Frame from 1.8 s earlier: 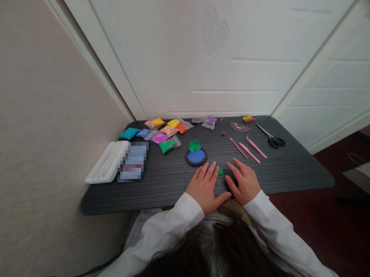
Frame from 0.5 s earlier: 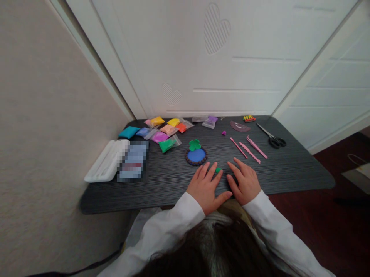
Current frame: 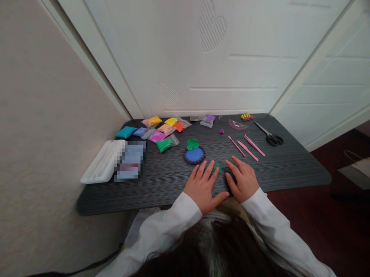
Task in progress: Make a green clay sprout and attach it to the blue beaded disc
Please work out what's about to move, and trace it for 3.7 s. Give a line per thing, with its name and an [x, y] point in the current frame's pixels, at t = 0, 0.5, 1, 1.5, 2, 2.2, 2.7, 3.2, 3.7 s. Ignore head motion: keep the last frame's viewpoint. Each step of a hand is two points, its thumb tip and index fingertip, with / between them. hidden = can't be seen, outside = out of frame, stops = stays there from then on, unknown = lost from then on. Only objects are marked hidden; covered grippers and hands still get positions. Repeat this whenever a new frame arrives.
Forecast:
small green clay piece: [217, 170] [218, 170] [216, 169] [216, 169] [216, 169] [216, 169] [210, 173] [208, 173] [208, 171]
left hand: [227, 194]/[220, 169] [227, 194]/[219, 168] [206, 176]/[204, 162] [204, 175]/[203, 163] [204, 175]/[203, 163] [204, 175]/[202, 163] [208, 177]/[209, 175] [207, 178]/[208, 176] [206, 175]/[207, 173]
right hand: [229, 175]/[227, 162] [228, 175]/[226, 163] [220, 172]/[217, 164] [218, 170]/[216, 167] [218, 168]/[216, 166] [218, 167]/[218, 167] [212, 172]/[210, 172] [211, 173]/[211, 175] [210, 174]/[212, 175]

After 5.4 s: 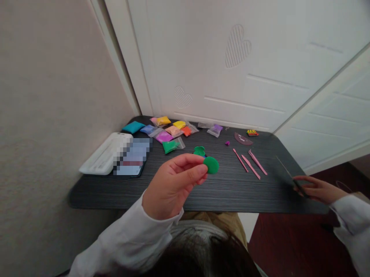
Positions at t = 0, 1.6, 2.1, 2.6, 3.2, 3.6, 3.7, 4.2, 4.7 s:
small green clay piece: [211, 165] [225, 180] [226, 182] [225, 184] [225, 178] stops
black-handled scissors: [294, 180] hidden hidden [272, 235] [266, 229] [267, 230] [266, 229] stops
left hand: [207, 169]/[204, 161] [222, 184]/[218, 177] [223, 184]/[220, 178] [223, 185]/[220, 179] [223, 183]/[219, 176] [225, 184]/[221, 176] [225, 184]/[222, 176] [225, 183]/[221, 175] [224, 180]/[223, 174]

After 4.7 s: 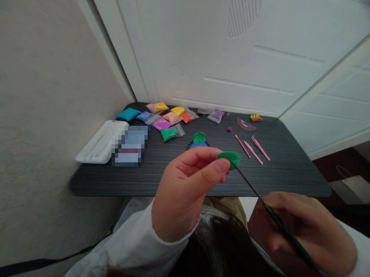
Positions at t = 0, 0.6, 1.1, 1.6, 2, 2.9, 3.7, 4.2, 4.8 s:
small green clay piece: [229, 160] [215, 151] [218, 156] [224, 164] [227, 170] [231, 175] [233, 177] [231, 174] [227, 174]
black-handled scissors: [271, 212] [261, 196] [242, 167] [242, 160] stops
left hand: [227, 163]/[225, 156] [212, 152]/[212, 149] [217, 160]/[214, 156] [224, 168]/[220, 160] [226, 174]/[225, 167] [229, 175]/[226, 169] [229, 183]/[230, 169] [223, 177]/[217, 155] [219, 174]/[219, 165]
right hand: [267, 246]/[260, 216] [259, 215]/[252, 194] [244, 176]/[242, 168] [244, 174]/[238, 165] [231, 178]/[229, 174] [232, 182]/[236, 177] [237, 181]/[248, 179] [233, 182]/[236, 172] [233, 180]/[235, 176]

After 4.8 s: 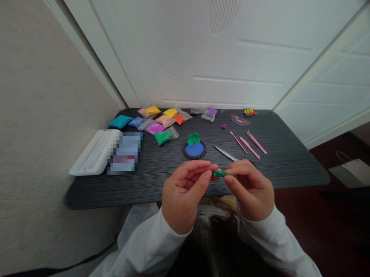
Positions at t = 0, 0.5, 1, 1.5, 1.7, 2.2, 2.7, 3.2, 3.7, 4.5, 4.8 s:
small green clay piece: [219, 174] [215, 169] [217, 174] [220, 172] [217, 174] [220, 174] [210, 172] [208, 171] [206, 176] [189, 136] [190, 137]
left hand: [211, 175]/[209, 166] [206, 170]/[196, 151] [212, 175]/[202, 158] [213, 177]/[205, 162] [210, 175]/[202, 160] [214, 178]/[209, 163] [207, 172]/[198, 152] [206, 168]/[201, 155] [205, 168]/[198, 164] [193, 139]/[191, 133] [193, 138]/[194, 132]
right hand: [226, 180]/[226, 175] [233, 181]/[233, 179] [225, 178]/[223, 172] [221, 179]/[221, 167] [224, 178]/[222, 173] [221, 178]/[224, 174] [217, 181]/[213, 168] [217, 178]/[218, 174] [207, 184]/[207, 171] [211, 146]/[209, 142] [205, 139]/[201, 135]

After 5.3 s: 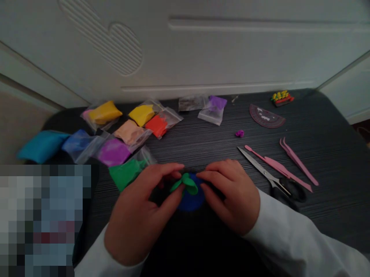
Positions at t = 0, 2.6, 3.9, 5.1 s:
small green clay piece: [177, 184] [178, 185] [184, 191] [183, 185]
right hand: [205, 189]/[197, 177] [192, 172]/[186, 171] [190, 198]/[188, 180] [190, 188]/[190, 179]

